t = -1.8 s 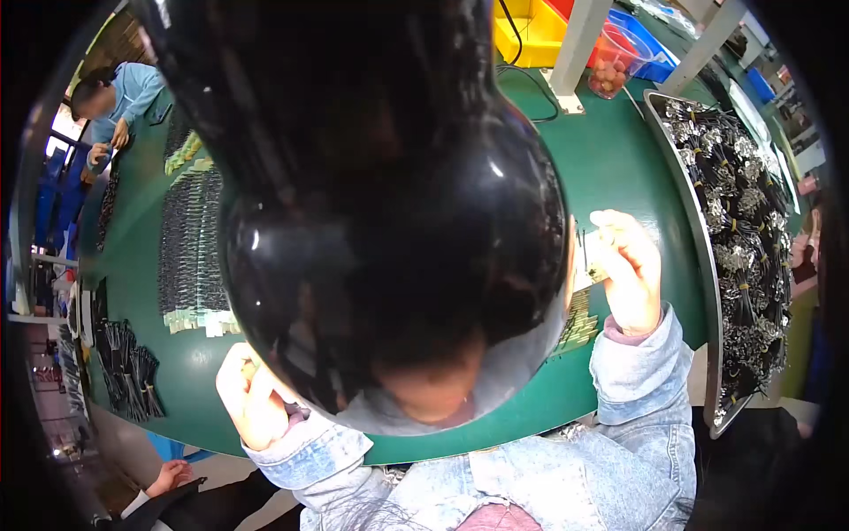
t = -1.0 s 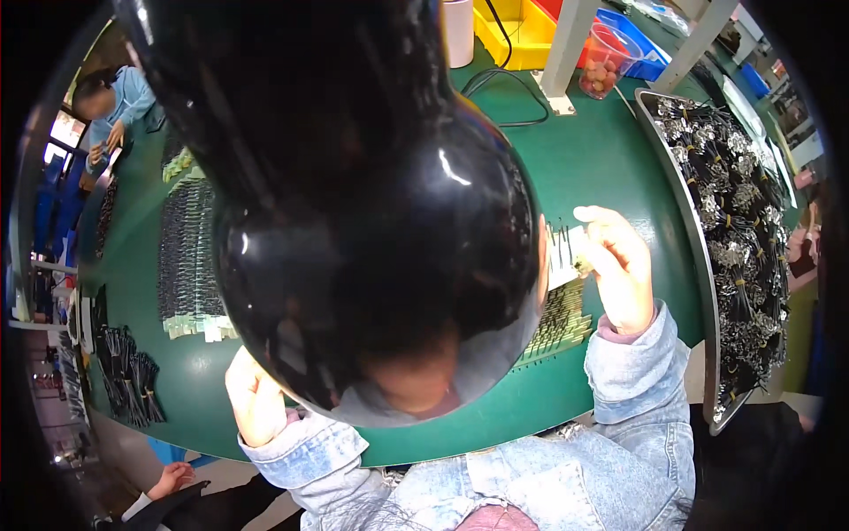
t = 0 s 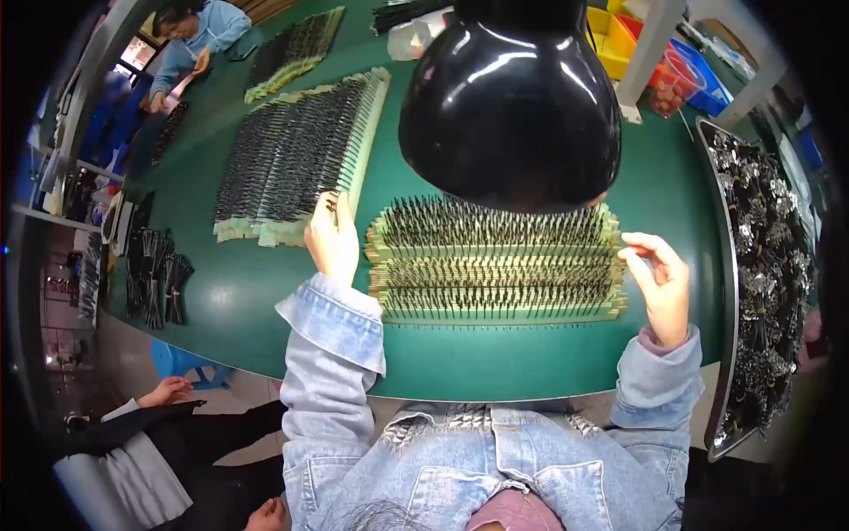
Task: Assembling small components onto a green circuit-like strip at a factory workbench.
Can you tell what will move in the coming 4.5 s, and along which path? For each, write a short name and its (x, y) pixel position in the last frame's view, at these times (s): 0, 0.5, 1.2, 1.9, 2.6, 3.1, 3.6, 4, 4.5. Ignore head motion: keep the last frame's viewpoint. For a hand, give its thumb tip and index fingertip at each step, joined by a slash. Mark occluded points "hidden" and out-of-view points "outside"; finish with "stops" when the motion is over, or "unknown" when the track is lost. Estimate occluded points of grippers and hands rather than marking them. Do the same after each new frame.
green strip with black wire components: (363, 135) (372, 152) stops
green strip with black wire components: (501, 316) (501, 316) (496, 331) (498, 317) (605, 233) (602, 249) (600, 253) (615, 240) (377, 258)
left hand: (343, 196)/(342, 203) (326, 217)/(295, 199) (386, 339)/(382, 314) (354, 325)/(350, 313) (301, 240)/(310, 241) (294, 253)/(304, 247) (305, 249)/(313, 222) (302, 255)/(310, 233) (332, 258)/(338, 243)
right hand: (624, 258)/(622, 239) (605, 328)/(619, 306) (609, 330)/(617, 311) (615, 313)/(620, 309) (609, 240)/(597, 224) (605, 250)/(592, 235) (607, 258)/(591, 237) (614, 242)/(597, 221) (638, 222)/(622, 204)

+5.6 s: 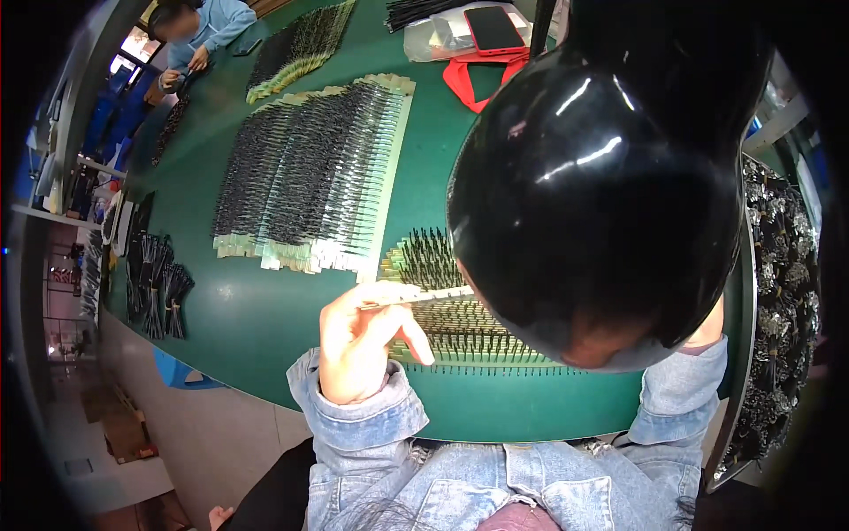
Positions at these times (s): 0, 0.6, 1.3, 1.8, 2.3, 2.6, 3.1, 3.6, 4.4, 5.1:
green strip with black wire components: (448, 293) (454, 290) (387, 289) (357, 274) (639, 295) (625, 304) (638, 289) (635, 306) (387, 307) (487, 323)
left hand: (395, 306)/(406, 287) (401, 307)/(378, 250) (369, 301)/(332, 244) (338, 271)/(308, 238) (315, 288)/(307, 239) (291, 286)/(298, 243) (294, 293)/(300, 264) (295, 286)/(301, 265) (331, 301)/(339, 301) (422, 348)/(415, 337)
right hand: (703, 244)/(690, 233) (702, 243)/(687, 216) (702, 256)/(691, 228) (686, 272)/(673, 245) (677, 299)/(656, 258) (679, 308)/(655, 272) (685, 289)/(661, 277) (668, 305)/(651, 287) (674, 262)/(664, 239) (678, 246)/(668, 225)

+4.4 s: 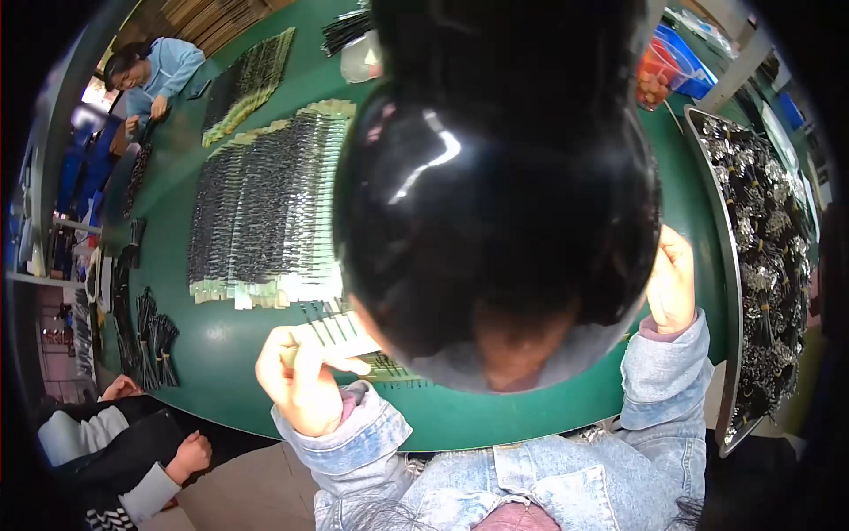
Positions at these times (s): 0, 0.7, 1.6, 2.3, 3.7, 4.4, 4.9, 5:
green strip with black wire components: (348, 333) (452, 332) (358, 284) (309, 196) (320, 277) hidden hidden hidden
green strip with black wire components: hidden (489, 361) (489, 361) (489, 361) (467, 301) (589, 295) (589, 291) (589, 287)
left hand: (295, 335)/(302, 334) (379, 369)/(374, 359) (293, 365)/(302, 356) (317, 248)/(301, 256) (290, 311)/(305, 320) (257, 314)/(270, 310) (251, 332)/(262, 321) (263, 336)/(273, 322)
right hand: (637, 238)/(623, 217) (641, 220)/(627, 202) (651, 244)/(629, 211) (619, 340)/(618, 314) (617, 280)/(610, 268) (597, 286)/(578, 269) stops

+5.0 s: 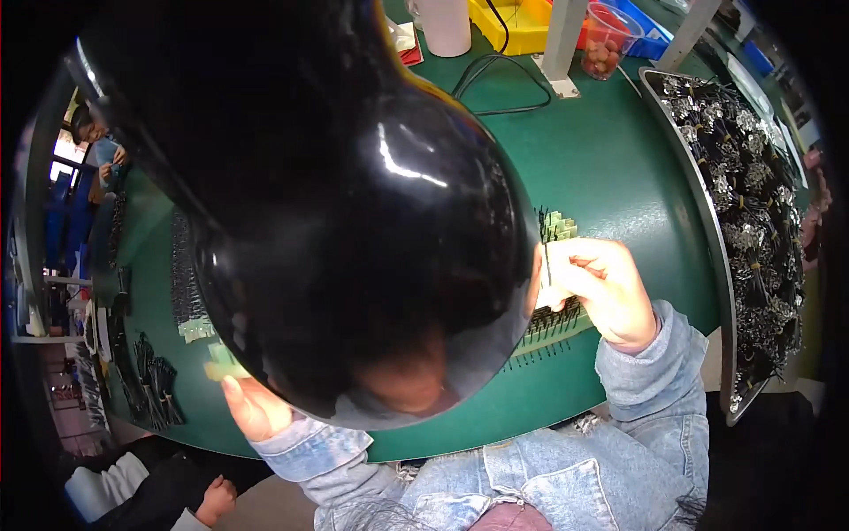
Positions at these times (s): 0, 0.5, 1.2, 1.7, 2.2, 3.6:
green strip with black wire components: (549, 279) (251, 392) (250, 404) (526, 339) (517, 324) (248, 379)
left hand: (242, 369)/(249, 355) (289, 384)/(281, 356) (306, 390)/(279, 345) (279, 382)/(265, 340) (297, 376)/(281, 332) (242, 370)/(229, 341)
right hand: (552, 275)/(530, 259) (534, 279)/(530, 240) (500, 292)/(503, 283) (574, 223)/(583, 227) (509, 317)/(502, 284) (548, 279)/(528, 273)

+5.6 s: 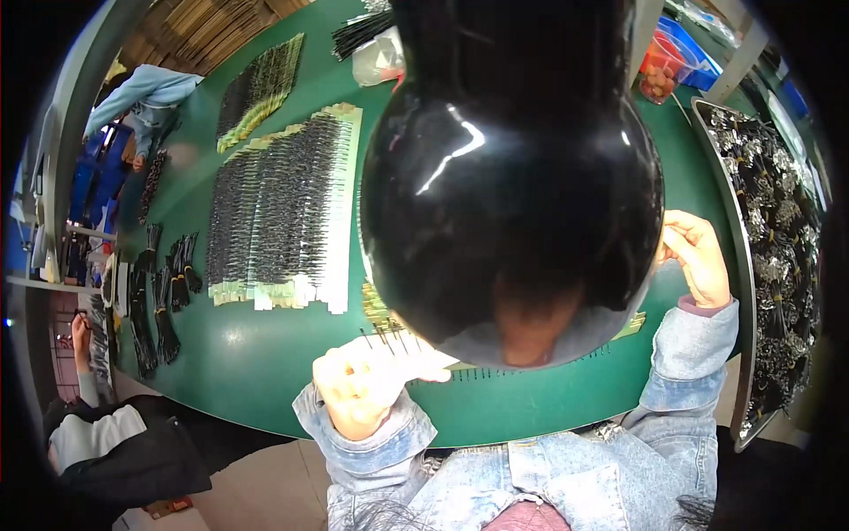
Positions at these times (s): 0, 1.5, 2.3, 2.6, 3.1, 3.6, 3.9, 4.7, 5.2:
green strip with black wire components: (405, 353) (444, 308) (378, 324) (344, 322) (640, 252) (616, 263) (615, 268) (619, 267) (375, 346)
left hand: (400, 371)/(398, 381) (381, 343)/(367, 303) (337, 336)/(328, 299) (314, 338)/(307, 296) (279, 324)/(283, 291) (275, 328)/(281, 294) (272, 327)/(280, 294) (288, 335)/(284, 311) (311, 354)/(311, 351)
right hand: (660, 230)/(646, 218) (680, 207)/(664, 185) (683, 217)/(670, 194) (679, 227)/(667, 206) (657, 238)/(647, 223) (645, 250)/(636, 240) (650, 253)/(636, 242) (644, 253)/(626, 249) (641, 222)/(629, 217)

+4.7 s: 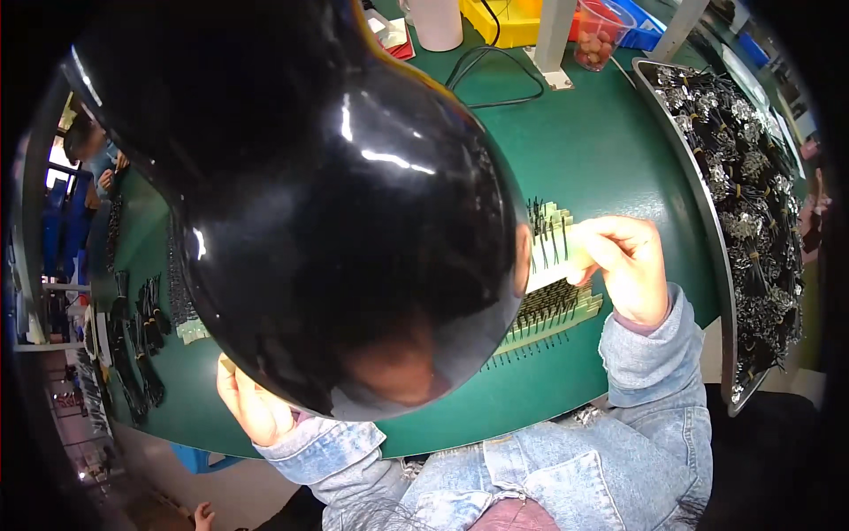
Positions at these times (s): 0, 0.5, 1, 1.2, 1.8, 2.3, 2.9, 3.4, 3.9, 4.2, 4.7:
green strip with black wire components: (548, 260) (312, 369) (407, 338) (420, 327) (252, 231) (279, 237) (279, 237) (279, 237) (279, 237) (279, 237) hidden
green strip with black wire components: (531, 336) (531, 336) (531, 336) (531, 336) (531, 336) (531, 336) (452, 361) (460, 374) (410, 309) (289, 351) (253, 363)
left hand: (248, 365)/(241, 342) (263, 382)/(264, 379) (325, 394)/(325, 392) (353, 379)/(352, 370) (266, 313)/(270, 312) (283, 284)/(244, 278) (360, 386)/(348, 374) (358, 401)/(356, 394) (291, 334)/(308, 328) (248, 345)/(257, 331) (226, 367)/(233, 352)
right hand: (586, 236)/(566, 233) (584, 200)/(571, 197) (587, 185)/(575, 180) (599, 179)/(586, 172) (570, 264)/(559, 242) (567, 334)/(568, 307) (571, 322)/(577, 300) (594, 318)/(595, 306) (614, 193)/(593, 189) (560, 224)/(541, 211) (546, 279)/(533, 270)

